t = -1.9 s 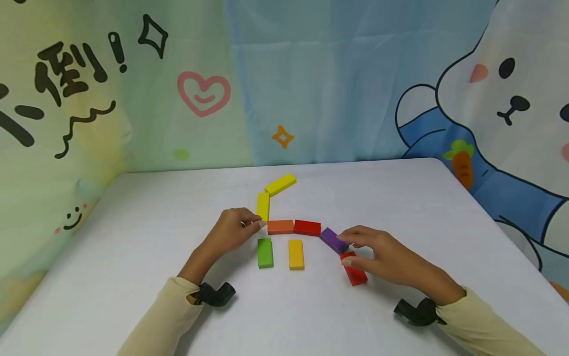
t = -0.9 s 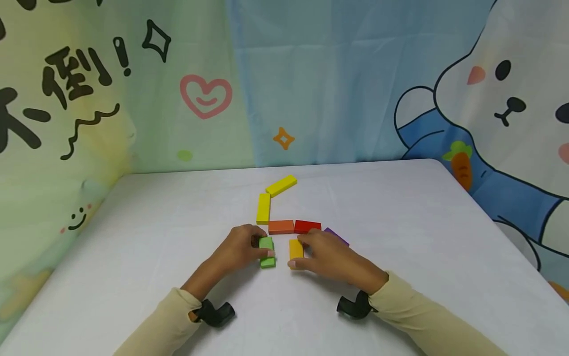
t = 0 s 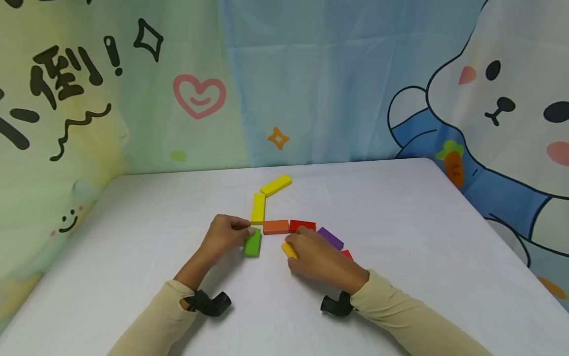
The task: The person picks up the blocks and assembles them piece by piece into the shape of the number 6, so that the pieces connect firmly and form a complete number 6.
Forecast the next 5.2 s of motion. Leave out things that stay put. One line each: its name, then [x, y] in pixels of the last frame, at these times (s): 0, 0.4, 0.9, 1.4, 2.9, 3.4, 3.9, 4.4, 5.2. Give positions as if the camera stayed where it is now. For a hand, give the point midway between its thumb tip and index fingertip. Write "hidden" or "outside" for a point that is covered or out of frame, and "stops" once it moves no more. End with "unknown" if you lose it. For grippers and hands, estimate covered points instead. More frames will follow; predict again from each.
golden yellow block: [291, 251] [288, 252] [278, 255] [271, 258] [267, 259] [267, 259] [265, 260] [266, 262] [269, 262]
right hand: [294, 250] [294, 249] [282, 249] [276, 253] [272, 256] [272, 254] [270, 251] [275, 246] [317, 249]

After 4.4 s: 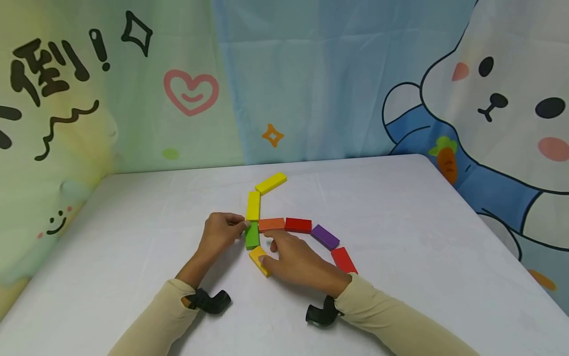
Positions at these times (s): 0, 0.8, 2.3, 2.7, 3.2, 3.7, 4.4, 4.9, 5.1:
red block: [344, 262] [344, 262] [343, 263] [343, 264] [344, 264] [343, 265] [339, 269] [333, 272] [332, 275]
left hand: [256, 221] [263, 231] [269, 245] stops
right hand: [270, 245] [313, 247] [342, 263] [342, 264] [345, 264] [345, 264] [340, 268] [330, 272] [329, 274]

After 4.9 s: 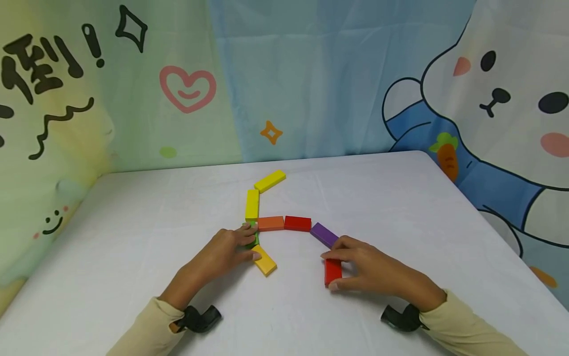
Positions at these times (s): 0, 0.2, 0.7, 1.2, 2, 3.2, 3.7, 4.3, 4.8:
red block: [333, 272] [332, 274] [332, 279] [330, 279] [320, 275] [298, 272] [294, 273] stops
right hand: [330, 270] [329, 273] [337, 274] [337, 274] [327, 275] [305, 272] [301, 272] stops

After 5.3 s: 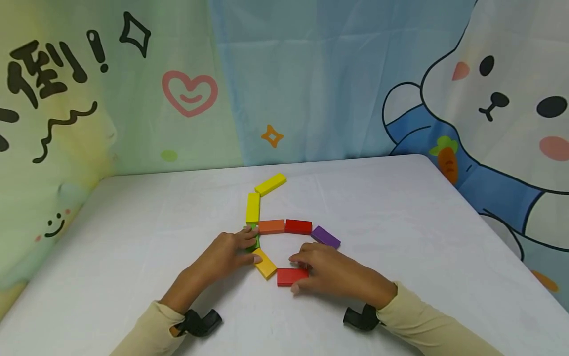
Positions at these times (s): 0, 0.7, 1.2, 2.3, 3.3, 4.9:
purple block: [326, 238] [326, 238] [324, 240] [327, 241] [320, 246] [315, 253]
right hand: [297, 273] [315, 249] [327, 243] [328, 241] [320, 245] [314, 252]

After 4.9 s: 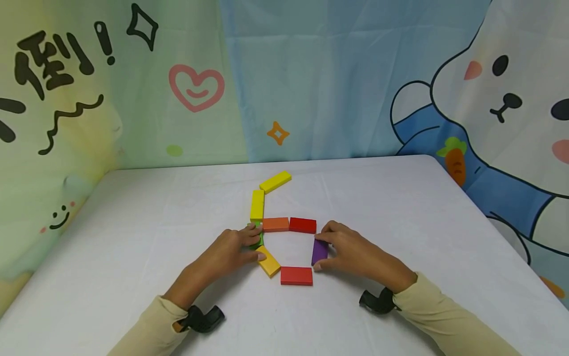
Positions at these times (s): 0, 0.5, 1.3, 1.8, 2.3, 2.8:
right hand: [319, 251] [319, 255] [319, 220] [313, 223] [314, 226] unknown

